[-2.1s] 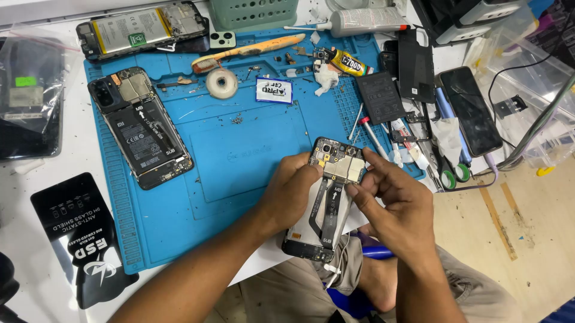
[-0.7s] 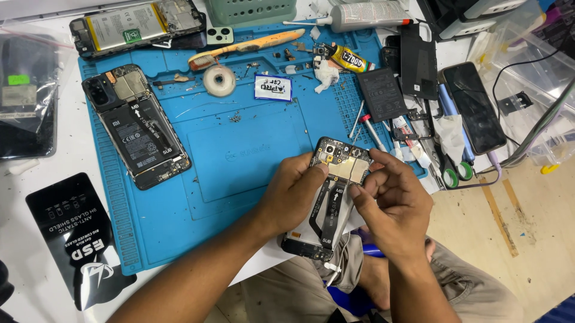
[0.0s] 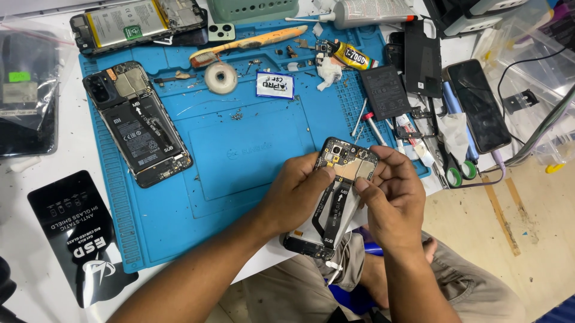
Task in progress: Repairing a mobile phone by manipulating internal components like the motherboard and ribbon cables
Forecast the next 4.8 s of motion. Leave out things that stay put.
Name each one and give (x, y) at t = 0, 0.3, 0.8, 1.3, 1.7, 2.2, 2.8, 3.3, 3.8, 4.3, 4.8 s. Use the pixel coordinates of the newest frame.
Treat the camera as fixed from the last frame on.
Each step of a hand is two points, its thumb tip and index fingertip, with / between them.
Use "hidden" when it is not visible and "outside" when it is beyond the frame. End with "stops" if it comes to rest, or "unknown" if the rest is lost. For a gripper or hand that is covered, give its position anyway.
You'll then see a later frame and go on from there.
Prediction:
opened phone with exposed motherboard and ribbon cables: (330, 198) (333, 198) (332, 199) (332, 201) (332, 201) (330, 203) (327, 215) (325, 222) (320, 225) stops
left hand: (336, 166)/(332, 187) (334, 180)/(337, 188) (335, 178)/(334, 187) (336, 180)/(342, 185) (337, 180)/(338, 190) (341, 171)/(326, 195) (339, 174)/(326, 188) (333, 183)/(336, 181) (324, 184)/(338, 179) (320, 185)/(336, 180) (318, 180)/(338, 176)
right hand: (361, 179)/(376, 148) (362, 183)/(379, 152) (361, 185)/(380, 156) (362, 186)/(381, 156) (360, 187)/(379, 156) (357, 191)/(378, 159) (355, 203)/(378, 173) (351, 216)/(376, 181) (346, 216)/(370, 182) (343, 222)/(368, 184) (343, 217)/(367, 181)

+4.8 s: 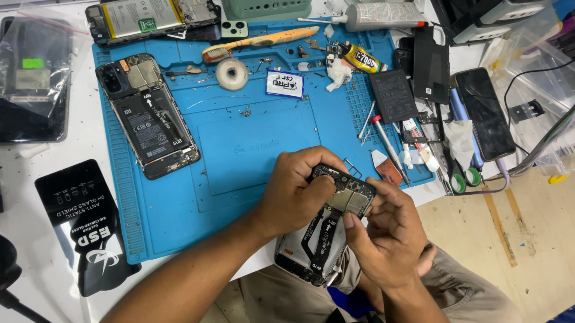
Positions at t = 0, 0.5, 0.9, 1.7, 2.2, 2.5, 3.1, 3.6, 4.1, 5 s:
right hand: (349, 217)/(374, 182) (348, 215)/(373, 179) (348, 218)/(374, 181) (346, 218)/(371, 183) (345, 217)/(369, 180) (345, 216)/(369, 179) (345, 214)/(368, 178) (346, 210)/(368, 177) (346, 210)/(367, 176) (344, 207)/(363, 175)

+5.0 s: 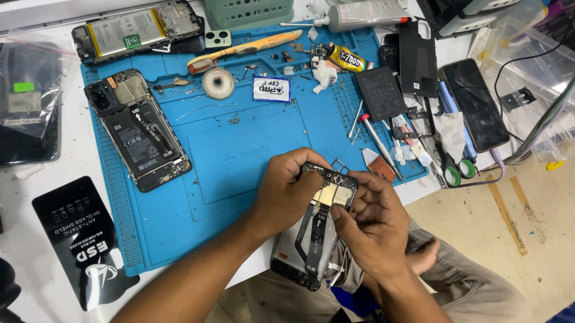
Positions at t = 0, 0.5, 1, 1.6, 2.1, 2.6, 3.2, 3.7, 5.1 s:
opened phone with exposed motherboard and ribbon cables: (314, 226) (314, 227) (313, 227) (312, 229) (314, 227) (315, 223) (316, 223) (329, 216) (344, 200)
left hand: (317, 174)/(329, 176) (316, 174)/(329, 177) (313, 172)/(327, 177) (315, 174)/(327, 178) (316, 175)/(327, 179) (317, 174)/(329, 176) (318, 175)/(331, 176) (332, 187)/(347, 156) (338, 225)/(365, 235)
right hand: (335, 207)/(352, 175) (335, 206)/(351, 174) (334, 205)/(349, 173) (333, 206)/(347, 175) (334, 205)/(348, 174) (336, 203)/(351, 172) (336, 202)/(351, 171) (357, 191)/(369, 160) (380, 176)/(386, 149)

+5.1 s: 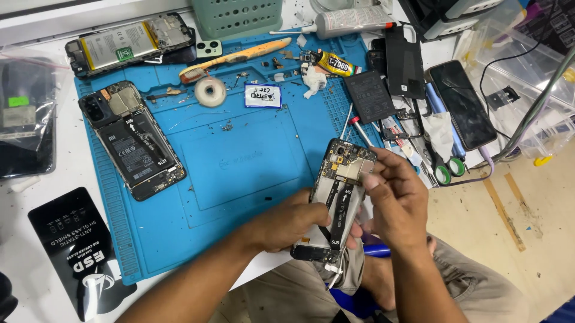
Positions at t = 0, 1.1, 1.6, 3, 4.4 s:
opened phone with exposed motherboard and ribbon cables: (334, 201) (322, 174) (307, 162) (305, 165) (318, 171)
flat black phone battery: (370, 96) (367, 101) (416, 90) (315, 176) (313, 188)
left hand: (329, 226)/(355, 235) (309, 202)/(331, 150) (308, 196)/(334, 181) (284, 161)/(283, 186) (316, 182)/(337, 174)
right hand: (369, 177)/(374, 150) (366, 96)/(381, 78) (452, 85)/(457, 91) (350, 158)/(349, 149) (344, 170)/(357, 149)

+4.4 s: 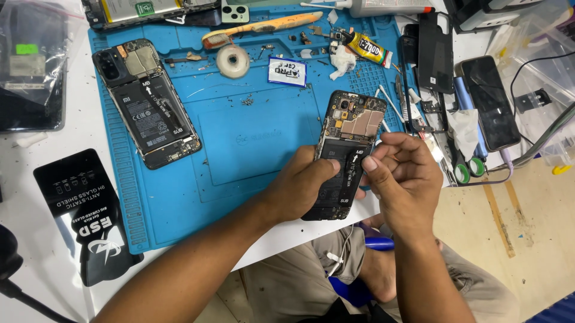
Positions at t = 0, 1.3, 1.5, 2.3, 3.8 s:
opened phone with exposed motherboard and ribbon cables: (343, 156) (344, 164) (342, 165) (337, 171) (334, 163)
flat black phone battery: (339, 173) (336, 181) (334, 181) (330, 187) (328, 181)
left hand: (344, 167)/(364, 161) (353, 150)/(354, 146) (348, 152)/(348, 140) (344, 152)/(349, 147) (342, 144)/(337, 149)
right hand: (370, 158)/(385, 138) (364, 180)/(365, 173) (351, 191)/(361, 167) (339, 197)/(356, 169) (371, 139)/(363, 138)

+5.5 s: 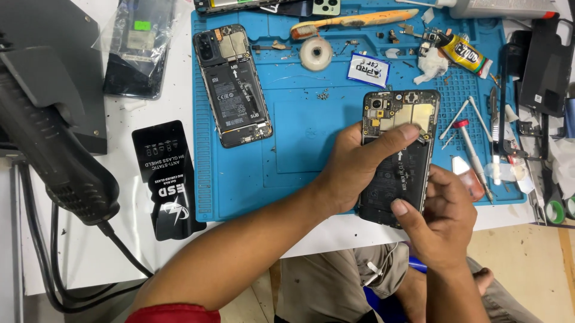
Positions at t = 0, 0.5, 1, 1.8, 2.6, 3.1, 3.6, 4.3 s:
opened phone with exposed motherboard and ribbon cables: (397, 159) (398, 163) (398, 163) (400, 165) (402, 165) (399, 166) (397, 174) (402, 172)
flat black phone battery: (394, 177) (393, 181) (392, 181) (395, 183) (395, 183) (392, 184) (388, 191) (392, 189)
left hand: (411, 130)/(415, 128) (421, 137)/(425, 131) (419, 140)/(422, 133) (439, 136)/(433, 134) (429, 142)/(426, 139) (422, 146)/(422, 138) (422, 157)/(421, 151) (428, 157)/(428, 145)
right hand: (398, 203)/(422, 168) (394, 205)/(418, 173) (394, 205)/(420, 173) (393, 202)/(414, 173) (394, 202)/(415, 175) (392, 205)/(413, 178) (384, 215)/(410, 187) (387, 210)/(413, 189)

